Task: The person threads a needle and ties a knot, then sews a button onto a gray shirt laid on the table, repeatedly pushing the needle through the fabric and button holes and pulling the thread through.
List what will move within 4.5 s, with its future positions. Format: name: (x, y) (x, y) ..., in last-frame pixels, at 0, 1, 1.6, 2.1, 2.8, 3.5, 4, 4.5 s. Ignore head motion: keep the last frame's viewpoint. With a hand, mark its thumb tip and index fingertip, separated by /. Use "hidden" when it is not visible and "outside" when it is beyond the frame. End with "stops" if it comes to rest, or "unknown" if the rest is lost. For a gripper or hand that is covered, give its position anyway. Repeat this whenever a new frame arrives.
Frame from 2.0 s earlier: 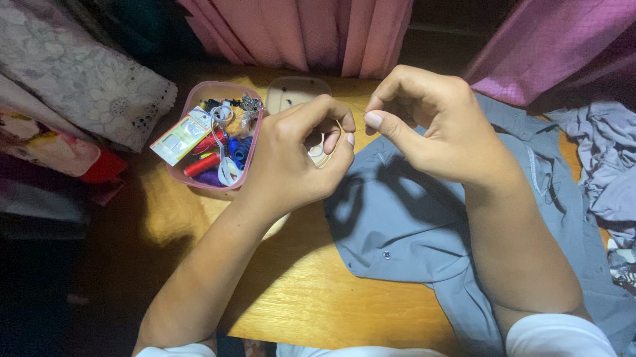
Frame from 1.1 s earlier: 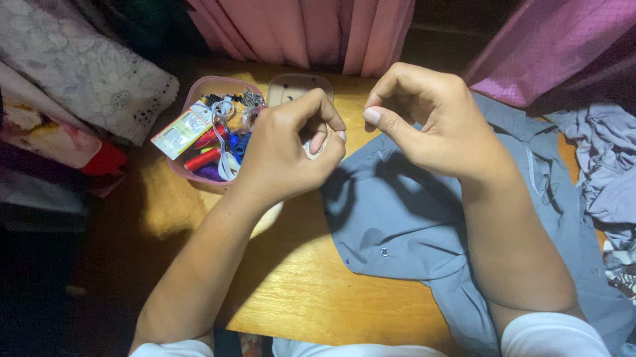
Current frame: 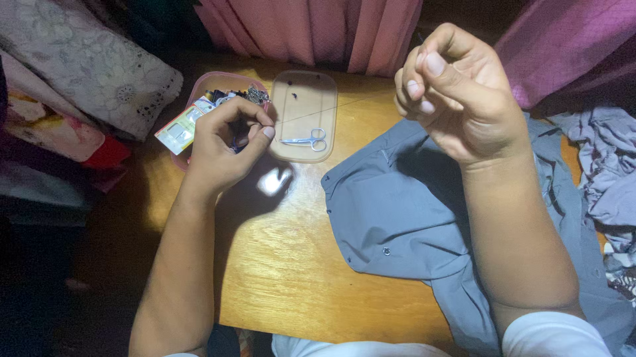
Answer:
sewing needle: (273, 126) (270, 127) (251, 115) (226, 110) (250, 104) (258, 112) (233, 106) (257, 117)
thin dark thread: (333, 107) (354, 84) (362, 79) (346, 98) (352, 101) (362, 107) (328, 115) (291, 122)
left hand: (272, 132)/(268, 126) (268, 130)/(265, 125) (247, 117)/(243, 110) (223, 114)/(209, 105) (245, 103)/(239, 103) (253, 115)/(248, 109) (230, 105)/(222, 110) (252, 118)/(246, 115)
right hand: (432, 59)/(434, 75) (523, 11)/(514, 46) (539, 28)/(532, 58) (488, 71)/(492, 87) (479, 94)/(481, 103) (501, 91)/(506, 102) (437, 116)/(436, 119) (436, 131)/(441, 102)

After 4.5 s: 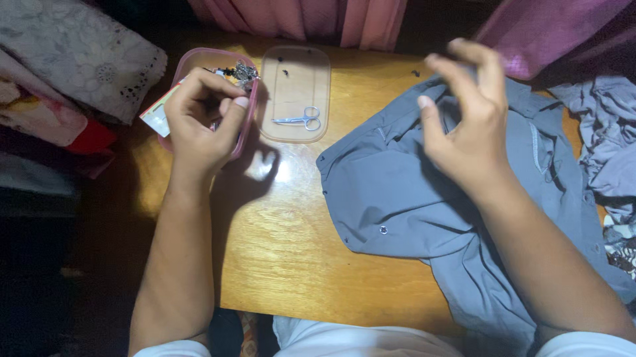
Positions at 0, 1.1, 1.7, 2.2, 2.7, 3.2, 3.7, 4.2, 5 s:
small metal scissors: (301, 119) (296, 116) (302, 122) (289, 147) (263, 125) (278, 120) (281, 118) (271, 125) (308, 104)
sewing needle: (247, 96) (268, 99) (244, 56) (266, 38) (291, 21) (314, 5) (323, 6) (335, 8) (323, 11)
thin dark thread: (283, 101) (278, 99) (262, 92) (293, 83) (294, 77) (294, 71) hidden hidden hidden
left hand: (243, 98)/(235, 95) (263, 101)/(259, 95) (238, 55)/(230, 56) (252, 18)/(242, 24) unknown
right hand: (434, 106)/(439, 74) (316, 122)/(309, 112) (314, 134)/(302, 119) (307, 165)/(311, 144) (280, 144)/(286, 123) (292, 139)/(302, 118) (293, 133)/(305, 116) (279, 126)/(281, 113) (322, 110)/(321, 104)

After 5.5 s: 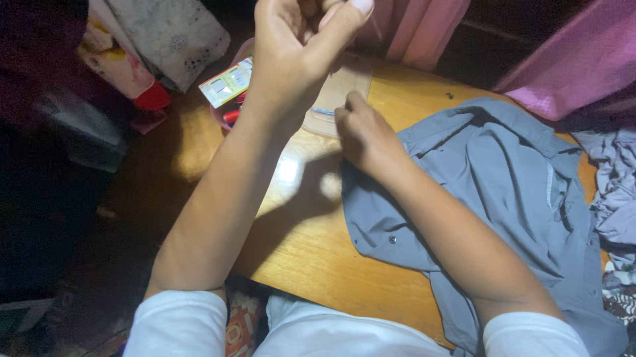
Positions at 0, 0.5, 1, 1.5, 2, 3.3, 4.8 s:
small metal scissors: (329, 113) (341, 112) (365, 110) stops
sewing needle: (376, 26) (400, 70) (451, 87) (475, 127) (444, 127) (438, 123) (534, 92)
thin dark thread: hidden hidden hidden (468, 132) (441, 135) (435, 132) (424, 192)
left hand: (365, 2)/(342, 30) (395, 55)/(389, 51) (446, 75)/(438, 72) (463, 129)/(462, 119) (440, 133)/(443, 124) (433, 137)/(437, 127) (343, 23)/(335, 31)
right hand: (337, 122)/(341, 123) (428, 330)/(409, 301) (436, 340)/(411, 310) (476, 133)/(490, 92) (439, 139)/(441, 125) (442, 131)/(446, 119) (536, 93)/(539, 95)

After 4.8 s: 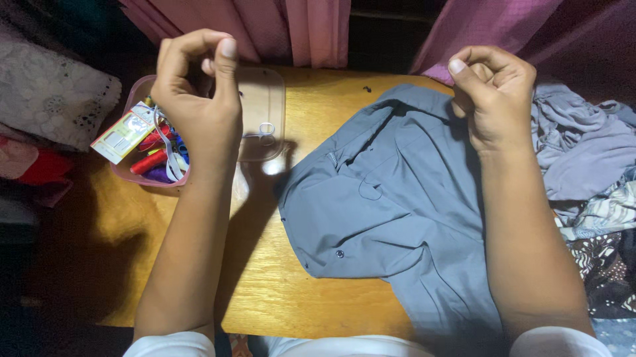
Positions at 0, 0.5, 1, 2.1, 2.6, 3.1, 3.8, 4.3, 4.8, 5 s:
sewing needle: (450, 63) (409, 93) (358, 154) (355, 162) hidden hidden hidden hidden hidden hidden
thin dark thread: (369, 188) (369, 187) (368, 186) (367, 187) (344, 146) (390, 147) (410, 120) (407, 91) (404, 91) (410, 89)
left hand: (232, 40)/(228, 49) (275, 57)/(264, 61) (332, 100)/(319, 98) (327, 97)/(317, 98) (329, 106)/(325, 109) (383, 153)/(379, 145) (345, 125)/(341, 121) (330, 122)/(328, 121) (321, 123)/(317, 120) (320, 124)/(317, 121)
right hand: (453, 63)/(456, 65) (410, 95)/(412, 93) (361, 150)/(361, 147) (365, 153)/(366, 137) (402, 141)/(396, 123) (396, 133)/(391, 113) (486, 114)/(484, 115) (569, 54)/(543, 79) (607, 57)/(581, 78) (609, 60)/(584, 77)

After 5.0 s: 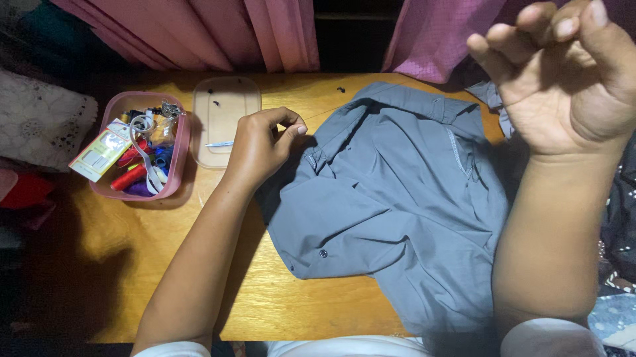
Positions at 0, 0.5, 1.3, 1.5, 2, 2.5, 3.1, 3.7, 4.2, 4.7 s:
thin dark thread: (383, 85) (392, 87) (359, 134) (362, 126) (363, 119) (354, 131) (350, 137) (351, 136) (352, 134) (347, 132)
left hand: (302, 127)/(298, 124) (311, 123)/(308, 118) (353, 150)/(343, 140) (349, 144)/(342, 135) (347, 137)/(339, 130) (346, 132)/(341, 127) (336, 138)/(336, 127) (331, 142)/(338, 130) (336, 145)/(343, 128) (338, 130)/(333, 124)
right hand: (566, 42)/(545, 60) (523, 52)/(508, 62) (374, 116)/(378, 84) (387, 107)/(389, 94) (399, 102)/(402, 89) (366, 132)/(369, 116) (359, 141)/(350, 127) (353, 141)/(349, 132) (353, 139)/(341, 120) (349, 139)/(352, 129)

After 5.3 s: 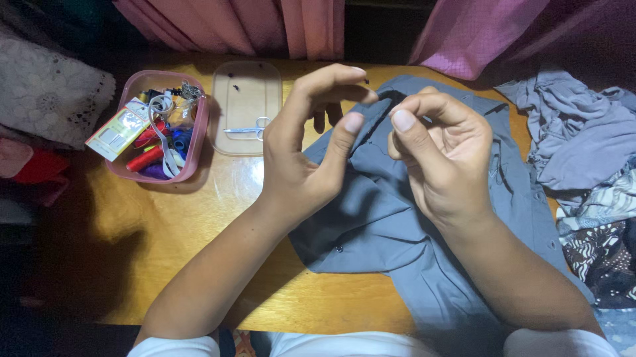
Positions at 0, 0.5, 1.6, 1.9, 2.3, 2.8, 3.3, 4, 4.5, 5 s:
thin dark thread: (391, 113) (382, 114) (376, 122) (376, 124) (379, 130) (382, 128) (385, 131) (381, 137) (372, 152) (376, 142)
left hand: (358, 116)/(351, 77) (365, 116)/(358, 111) (370, 120)/(363, 118) (368, 120)/(363, 118) (371, 126)/(365, 123) (372, 128)/(371, 112) (369, 138)/(380, 115) (370, 134)/(370, 126) (364, 164)/(359, 139) (371, 139)/(360, 131)
right hand: (400, 119)/(399, 119) (403, 117)/(401, 115) (383, 127)/(382, 123) (384, 134)/(380, 128) (386, 137)/(381, 134) (395, 134)/(388, 131) (399, 138)/(391, 134) (394, 141)/(384, 136) (377, 156)/(368, 157) (382, 146)/(378, 146)

